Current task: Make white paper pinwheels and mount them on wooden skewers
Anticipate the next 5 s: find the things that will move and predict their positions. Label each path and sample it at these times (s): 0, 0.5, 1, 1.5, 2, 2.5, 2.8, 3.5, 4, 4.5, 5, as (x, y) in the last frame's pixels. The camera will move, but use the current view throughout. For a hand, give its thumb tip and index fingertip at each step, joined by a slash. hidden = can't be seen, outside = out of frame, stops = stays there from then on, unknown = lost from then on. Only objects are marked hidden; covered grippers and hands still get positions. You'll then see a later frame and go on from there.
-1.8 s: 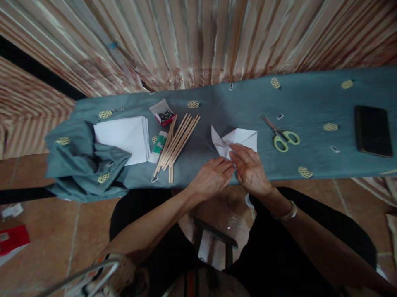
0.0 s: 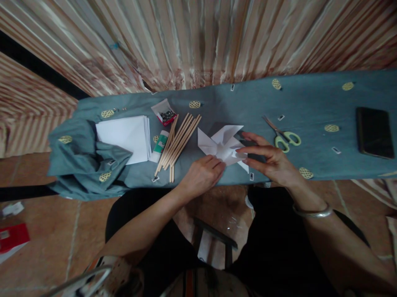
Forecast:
left hand: (223, 170)/(222, 169) (223, 170)/(228, 163) (224, 169)/(227, 164) (222, 168)/(226, 163) (221, 167)/(226, 163) (221, 167)/(226, 163) (221, 167)/(226, 163) (225, 169)/(223, 160) (226, 168)/(224, 159) (227, 167)/(224, 155) (203, 151)/(204, 146)
right hand: (243, 158)/(237, 154) (230, 154)/(229, 154) (229, 154)/(228, 156) (228, 153)/(228, 155) (228, 152)/(226, 153) (228, 155)/(214, 142) (229, 156)/(214, 144) (230, 162)/(217, 147) (230, 153)/(218, 150) (230, 158)/(217, 150) (229, 159)/(218, 149)

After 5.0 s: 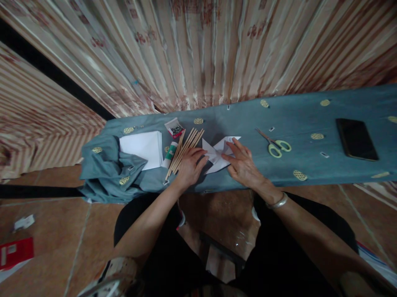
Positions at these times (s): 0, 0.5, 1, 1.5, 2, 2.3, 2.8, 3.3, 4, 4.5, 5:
left hand: (207, 157)/(208, 153) (222, 168)/(223, 160) (226, 168)/(226, 158) (227, 170)/(227, 160) (228, 171)/(227, 163) (228, 171)/(227, 163) (228, 170)/(228, 163) (228, 170)/(227, 162) (228, 171)/(228, 162) (212, 157)/(213, 153) (199, 150)/(203, 147)

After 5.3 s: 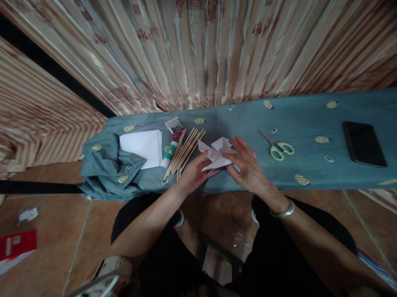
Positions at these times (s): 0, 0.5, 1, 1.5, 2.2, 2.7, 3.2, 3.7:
white paper pinwheel: (219, 154) (216, 156) (216, 158) (216, 157) (224, 160) stops
left hand: (209, 152)/(215, 153) (218, 158)/(218, 149) (219, 159)/(216, 149) (219, 159)/(215, 148) (223, 162)/(218, 155) (226, 165)/(220, 160) (224, 157)/(224, 156) (227, 161)/(222, 155)
right hand: (229, 164)/(221, 157) (227, 171)/(215, 156) (227, 171)/(214, 159) (228, 171)/(214, 158) (230, 160)/(230, 145) (225, 163)/(228, 152) stops

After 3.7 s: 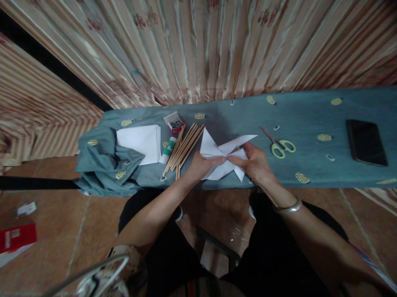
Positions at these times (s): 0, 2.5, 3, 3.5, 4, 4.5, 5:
white paper pinwheel: (226, 157) (151, 113) (152, 113) (153, 110) (191, 120) (205, 123) (205, 124)
silver thumbtack: hidden hidden hidden hidden (227, 152) (236, 151) (231, 151)
left hand: (228, 158)/(222, 151) (152, 115)/(148, 111) (152, 115)/(148, 110) (153, 110)/(147, 105) (193, 121)/(188, 115) (207, 124)/(201, 118) (207, 126)/(202, 122)

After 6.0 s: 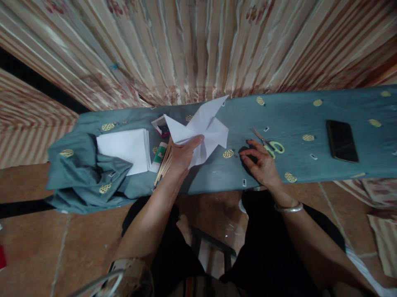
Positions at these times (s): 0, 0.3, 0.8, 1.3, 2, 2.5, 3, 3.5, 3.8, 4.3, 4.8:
white paper pinwheel: (203, 134) (207, 137) (212, 142) (221, 149) (221, 151) stops
silver thumbtack: (236, 154) (235, 155) (238, 155) (226, 154) stops
left hand: (205, 135)/(197, 133) (211, 138)/(203, 133) (217, 144)/(209, 139) (223, 150)/(216, 145) (224, 152)/(218, 148) (226, 153)/(218, 149) (225, 153)/(219, 149) (228, 155)/(220, 151) stops
right hand: (243, 156)/(239, 155) (237, 156)/(236, 155) (238, 156)/(238, 158) (228, 156)/(226, 155) (226, 155)/(225, 157) (226, 157)/(226, 157) (226, 157)/(225, 157) (225, 157)/(227, 158) (226, 158)/(228, 158) (225, 157)/(227, 158) (226, 157)/(231, 159)

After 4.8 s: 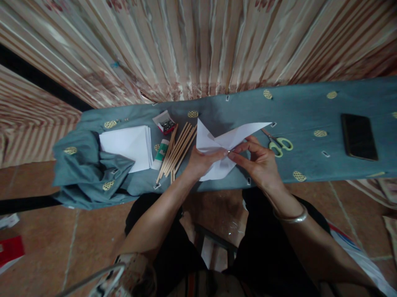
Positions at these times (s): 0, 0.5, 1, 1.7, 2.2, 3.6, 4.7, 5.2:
left hand: (232, 152)/(223, 147) (232, 153)/(224, 149) (234, 159)/(225, 153) (228, 155)/(223, 154) (229, 154)/(223, 151) (228, 155)/(223, 152) (231, 156)/(224, 153) (232, 157)/(226, 155)
right hand: (229, 154)/(234, 156) (229, 155)/(238, 139) (231, 160)/(234, 154) (229, 157)/(232, 154) (229, 157)/(230, 154) (228, 155)/(231, 153) (231, 159)/(230, 155) (232, 156)/(232, 152)

